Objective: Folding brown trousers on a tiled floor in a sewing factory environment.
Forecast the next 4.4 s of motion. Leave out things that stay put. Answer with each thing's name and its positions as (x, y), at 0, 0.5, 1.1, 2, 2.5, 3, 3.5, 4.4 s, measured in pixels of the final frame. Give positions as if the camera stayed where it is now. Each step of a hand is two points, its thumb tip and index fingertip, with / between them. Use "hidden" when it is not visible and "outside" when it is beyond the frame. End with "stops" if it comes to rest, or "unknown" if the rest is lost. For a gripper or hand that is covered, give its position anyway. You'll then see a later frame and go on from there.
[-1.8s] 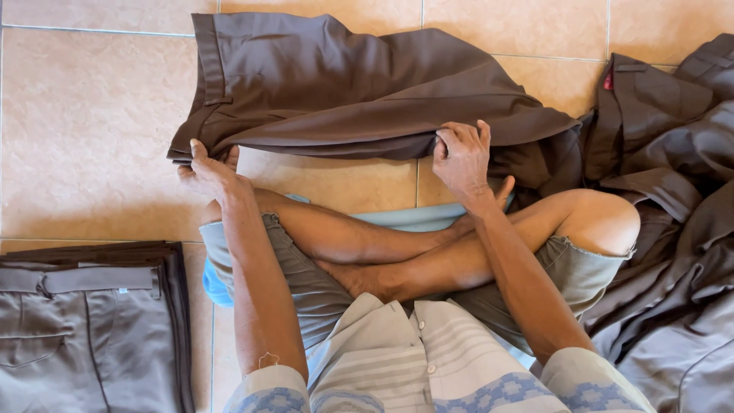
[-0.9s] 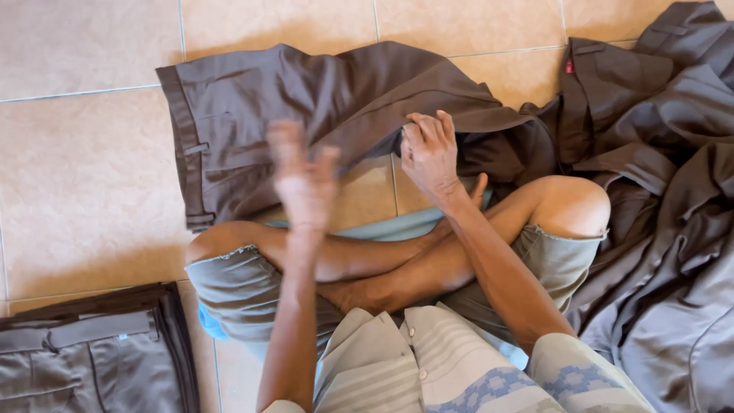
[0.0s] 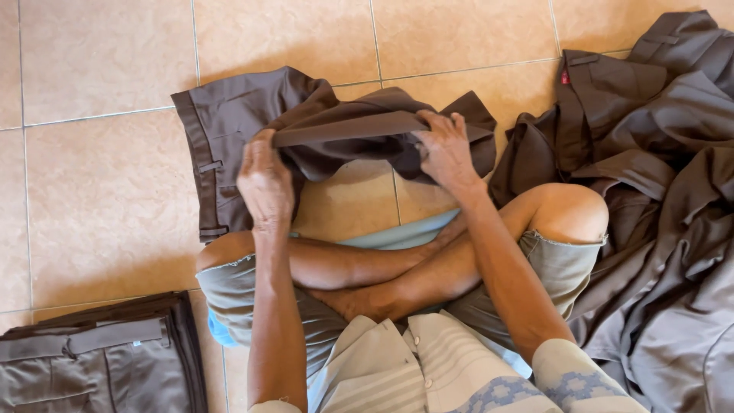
brown trousers: (327, 128) (306, 135) (324, 146) (321, 145) (318, 146) (316, 146) (322, 146) (305, 130)
left hand: (269, 147)/(275, 132) (220, 184)/(219, 169) (201, 198)/(197, 180) (204, 200)/(200, 181) (202, 201)/(197, 185) (210, 205)/(205, 188) (296, 203)/(259, 166) (224, 210)/(199, 183)
right hand: (417, 148)/(414, 137) (443, 109)/(431, 114) (499, 146)/(496, 141) (435, 152)/(414, 113) (421, 160)/(413, 134) (423, 123)/(414, 122) (494, 98)/(491, 94) (427, 175)/(440, 171)

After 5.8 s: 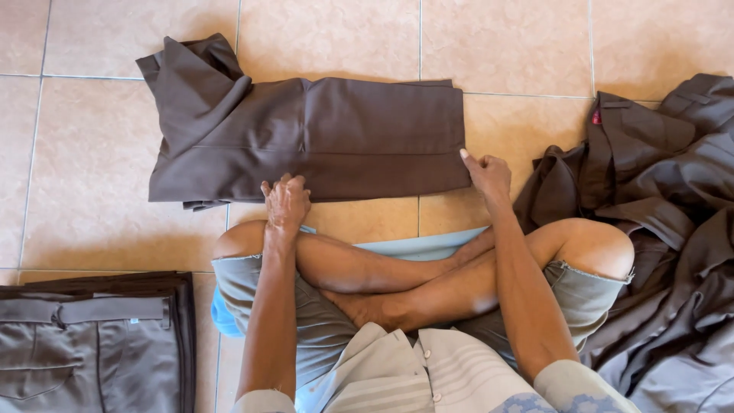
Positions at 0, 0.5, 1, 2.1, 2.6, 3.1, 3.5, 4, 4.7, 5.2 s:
brown trousers: (304, 138) (311, 141) (318, 139) (319, 149) (314, 148) (317, 146) (276, 145) (318, 128) (334, 121) (342, 115)
left hand: (306, 193)/(303, 187) (304, 192)/(293, 166) (312, 202)/(314, 196) (317, 181)/(281, 170) (310, 177)/(273, 181) (328, 190)/(327, 168) (339, 199)/(337, 176) (348, 201)/(350, 177) (313, 181)/(287, 149) (277, 164)/(276, 162)
right hand: (462, 160)/(472, 171) (471, 168)/(477, 171) (483, 166)/(493, 167) (473, 149)/(481, 163) (466, 153)/(474, 163) (475, 147)/(481, 149) (390, 133)/(389, 136) (480, 144)/(490, 143) (478, 160)/(484, 155) (474, 154)/(491, 147)

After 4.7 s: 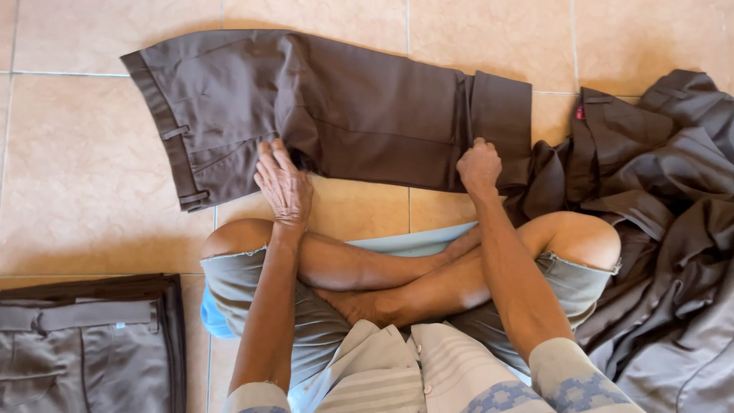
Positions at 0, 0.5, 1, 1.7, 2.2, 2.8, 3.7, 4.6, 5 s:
brown trousers: (327, 115) (335, 109) (326, 110) (304, 117) (321, 124) (313, 128) (319, 144) (314, 131) (331, 136)
left hand: (307, 176)/(280, 143) (270, 159)/(269, 157) (267, 164)/(261, 132) (323, 166)/(313, 157) (366, 165)/(356, 162) (352, 175)/(324, 162) (335, 172)/(328, 173) (337, 173)/(326, 172) (354, 182)/(343, 172)
right hand: (471, 153)/(476, 149) (467, 147)/(483, 140) (468, 130)/(471, 121) (462, 143)/(468, 143) (482, 154)/(495, 152) (464, 170)/(473, 171) (456, 119)/(475, 101) (467, 149)/(480, 151) (490, 148)/(504, 141)

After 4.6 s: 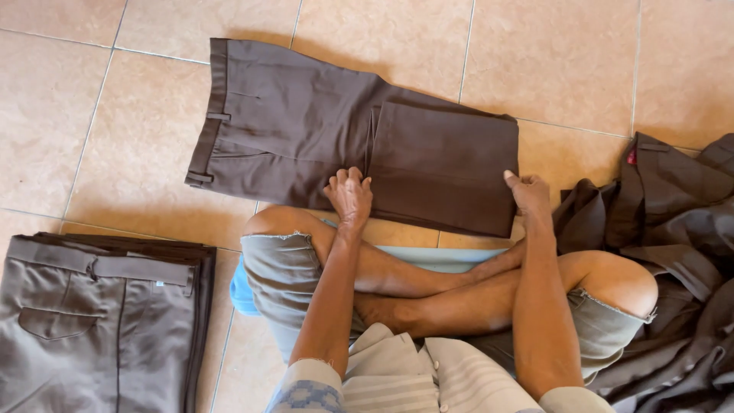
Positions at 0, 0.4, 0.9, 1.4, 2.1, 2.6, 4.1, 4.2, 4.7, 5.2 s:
brown trousers: (356, 140) (370, 147) (332, 132) (329, 134) (398, 147) (374, 154) (407, 140) (402, 142) (418, 147) (428, 144)
left hand: (370, 183)/(360, 181) (386, 194)/(377, 183) (388, 192)/(387, 185) (380, 189)/(382, 194) (383, 166)/(368, 162) (305, 177)/(295, 175) (451, 193)/(451, 182) (442, 229)/(437, 205) (339, 165)/(325, 157) (356, 177)/(347, 177)
right hand: (502, 180)/(514, 184) (525, 182)/(541, 178) (390, 118)/(404, 108) (415, 166)/(420, 173) (499, 175)/(495, 176) (440, 177)/(453, 179) (492, 175)/(461, 178) (470, 173)/(461, 184) (455, 192)/(467, 195) (433, 204)/(456, 184)

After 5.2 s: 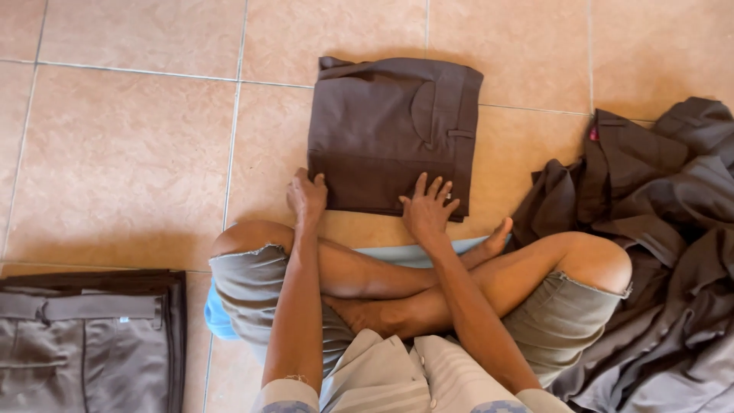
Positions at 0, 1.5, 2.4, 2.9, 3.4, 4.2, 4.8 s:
brown trousers: (395, 138) (398, 139) (400, 133) (400, 130) (399, 129) (399, 134) (366, 133)
left hand: (325, 179)/(316, 180) (323, 172)/(321, 175) (287, 154)/(295, 155) (289, 149)/(279, 149) (289, 157)/(275, 152) (366, 202)/(339, 201) (305, 170)/(285, 152)
right hand: (407, 198)/(427, 175) (398, 205)/(426, 180) (399, 206)/(426, 179) (399, 205)/(426, 178) (397, 206)/(425, 178) (394, 206)/(422, 178) (432, 181)/(433, 179)

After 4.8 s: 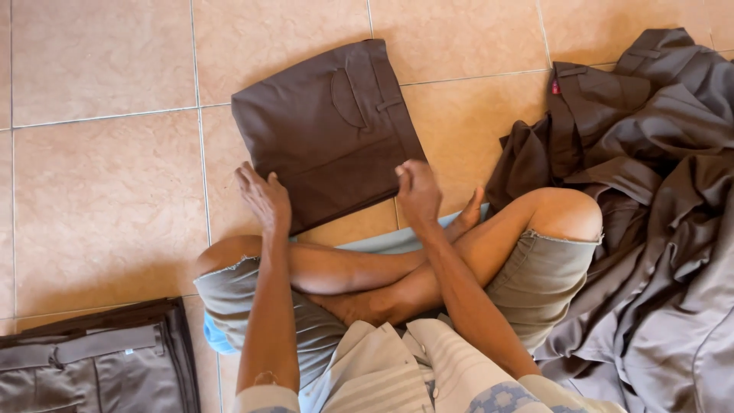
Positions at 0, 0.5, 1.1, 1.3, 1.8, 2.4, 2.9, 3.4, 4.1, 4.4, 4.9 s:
brown trousers: (328, 133) (342, 145) (337, 140) (337, 139) (336, 138) (340, 138) (343, 142) (345, 146) (350, 143) (348, 152) (189, 210)
left hand: (275, 178)/(252, 164) (309, 184)/(280, 162) (331, 177)/(286, 148) (331, 179)/(285, 147) (329, 179)/(285, 148) (328, 183)/(283, 152) (290, 174)/(263, 173) (290, 173)/(253, 178) (291, 175)/(264, 164) (287, 178)/(267, 165) (126, 301)/(112, 306)
right hand: (399, 170)/(400, 168) (420, 191)/(432, 191) (351, 183)/(374, 135) (350, 182)/(377, 136) (358, 176)/(381, 138) (366, 164)/(379, 135) (398, 157)/(425, 143) (407, 146)/(434, 145) (405, 152)/(428, 148) (401, 143)/(416, 141) (264, 149)/(273, 143)

